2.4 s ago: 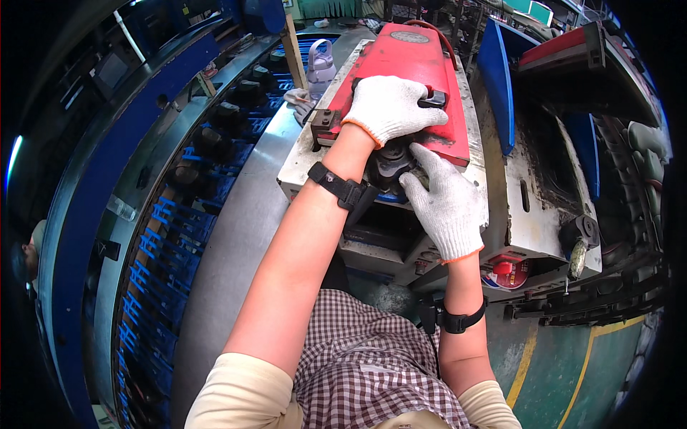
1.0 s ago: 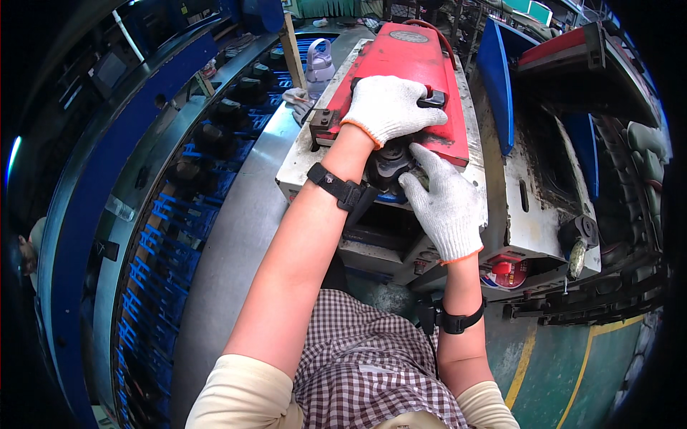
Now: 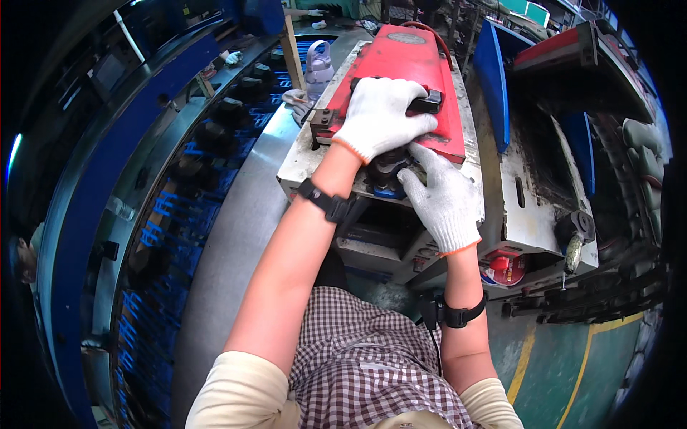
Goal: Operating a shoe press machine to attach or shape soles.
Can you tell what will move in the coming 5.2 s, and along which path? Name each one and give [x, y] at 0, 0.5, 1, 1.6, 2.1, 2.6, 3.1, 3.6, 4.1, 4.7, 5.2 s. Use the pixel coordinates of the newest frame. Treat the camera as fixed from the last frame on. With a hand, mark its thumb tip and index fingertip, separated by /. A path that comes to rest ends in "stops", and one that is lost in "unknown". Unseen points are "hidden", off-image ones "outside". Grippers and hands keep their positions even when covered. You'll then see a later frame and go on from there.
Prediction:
red press lid with black handle: [575, 71] [575, 71] [575, 71] [575, 71] [575, 71] [593, 88] [587, 90] [564, 138] [555, 134] stops
cam latch with tape-wrapped lever: [577, 236] [577, 236] [577, 236] [577, 236] [577, 236] [577, 236] [577, 236] [583, 229] [572, 220] [594, 244] [594, 244]
black shoe on green last: hidden [144, 263] [151, 261] [216, 226] [563, 177] [548, 155] [554, 146] hidden hidden hidden hidden
left hand: [430, 125]/[417, 100] [165, 219]/[143, 232] [138, 245]/[147, 254] [183, 264]/[210, 220] [546, 149]/[506, 87] unknown
right hand: [403, 173]/[415, 146] [418, 170]/[424, 144] [419, 175]/[427, 146] [376, 213]/[393, 166] [587, 204]/[568, 164] [544, 152]/[549, 133] [553, 164]/[554, 145] [551, 258]/[556, 242] [604, 216]/[609, 204] [561, 159]/[572, 148] [563, 159]/[572, 150]

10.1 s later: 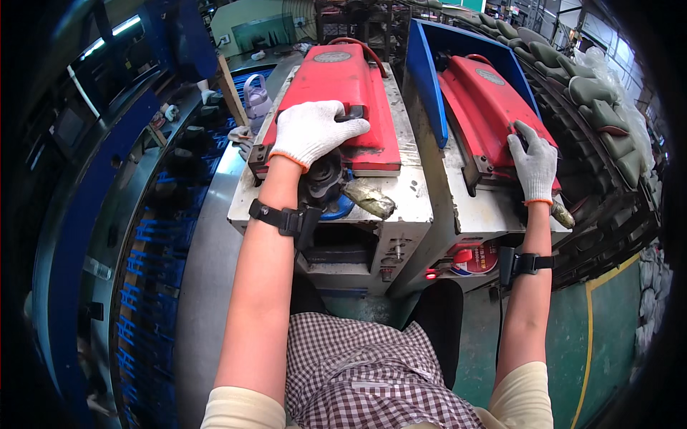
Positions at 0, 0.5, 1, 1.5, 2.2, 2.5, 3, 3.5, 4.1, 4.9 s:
red press lid with black handle: [335, 99] [335, 99] [335, 99] [336, 101] [329, 34] [320, 36] stops
cam latch with tape-wrapped lever: [343, 187] [343, 187] [343, 187] [312, 189] [305, 193] stops
black shoe on green last: hidden hidden hidden hidden [336, 119] [329, 107] [200, 204] [162, 234] [166, 233] hidden
black shoe on green last: hidden hidden hidden hidden hidden hidden [133, 321] [133, 321] [145, 315] [247, 142]
left hand: [365, 127]/[337, 122] [364, 128]/[336, 123] [357, 130]/[344, 121] [346, 126]/[342, 108] [305, 66]/[297, 15] [253, 130]/[255, 136] [169, 205]/[176, 193] [152, 233]/[148, 236] [126, 305]/[134, 341] [212, 135]/[235, 126]
right hand: [512, 137]/[518, 124] [511, 137]/[519, 123] [390, 170]/[388, 143] [291, 228]/[277, 199] [311, 125]/[339, 93] [328, 82]/[324, 86] [310, 153]/[299, 127] [415, 162]/[411, 149] [419, 162]/[416, 150] [251, 127]/[250, 116]

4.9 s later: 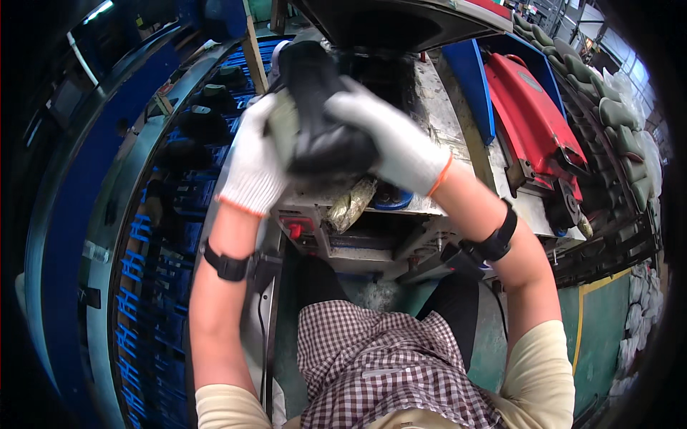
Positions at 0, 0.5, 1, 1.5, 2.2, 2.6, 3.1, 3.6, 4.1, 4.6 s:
red press lid with black handle: [403, 19] [403, 19] [406, 20] [392, 78] [388, 87] [381, 86] stops
red press lid with black handle: [534, 120] [534, 120] [534, 120] [534, 120] [534, 120] [534, 120] [534, 120] [586, 118] [574, 89] [582, 98]
cam latch with tape-wrapped lever: [363, 191] [363, 191] [363, 191] [363, 191] [397, 183] [405, 170] stops
black shoe on green last: hidden hidden hidden hidden hidden hidden hidden [547, 152] [542, 137] [511, 166]
black shoe on green last: [317, 113] [382, 91] [383, 92] hidden hidden hidden hidden hidden hidden hidden
left hand: [262, 99]/[288, 91] outside outside [441, 66]/[409, 75] [422, 123]/[397, 117] [415, 104]/[403, 101] [538, 181]/[542, 157] [576, 121]/[586, 96] [596, 67]/[600, 45] [532, 210]/[507, 164]
right hand: [333, 96]/[315, 83] [351, 97]/[374, 76] [375, 80]/[388, 68] [370, 269]/[357, 255] [422, 202]/[384, 210] [547, 221]/[545, 206] [567, 238]/[576, 228] [559, 171]/[562, 154] [554, 125]/[549, 127] [572, 198]/[535, 172]

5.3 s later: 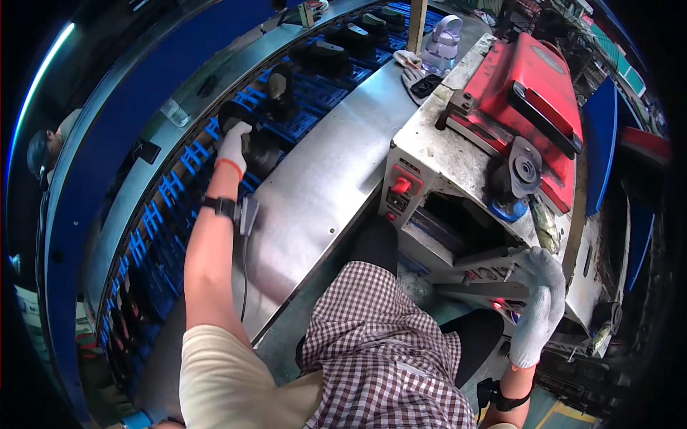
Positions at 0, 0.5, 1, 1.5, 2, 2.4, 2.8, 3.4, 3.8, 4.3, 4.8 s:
black shoe on green last: [249, 137] [253, 111] stops
left hand: [247, 126]/[245, 127] [246, 110]/[221, 101] [546, 135]/[562, 124] [559, 153]/[538, 133] [558, 154]/[535, 137] [544, 145]/[525, 131] [545, 145]/[527, 134] [561, 161]/[543, 142] [550, 166]/[557, 135] [185, 153]/[172, 176] [179, 174]/[186, 172]
right hand: [541, 286]/[540, 254] [494, 282]/[494, 263] [522, 214]/[538, 190] [529, 248]/[550, 227] unknown

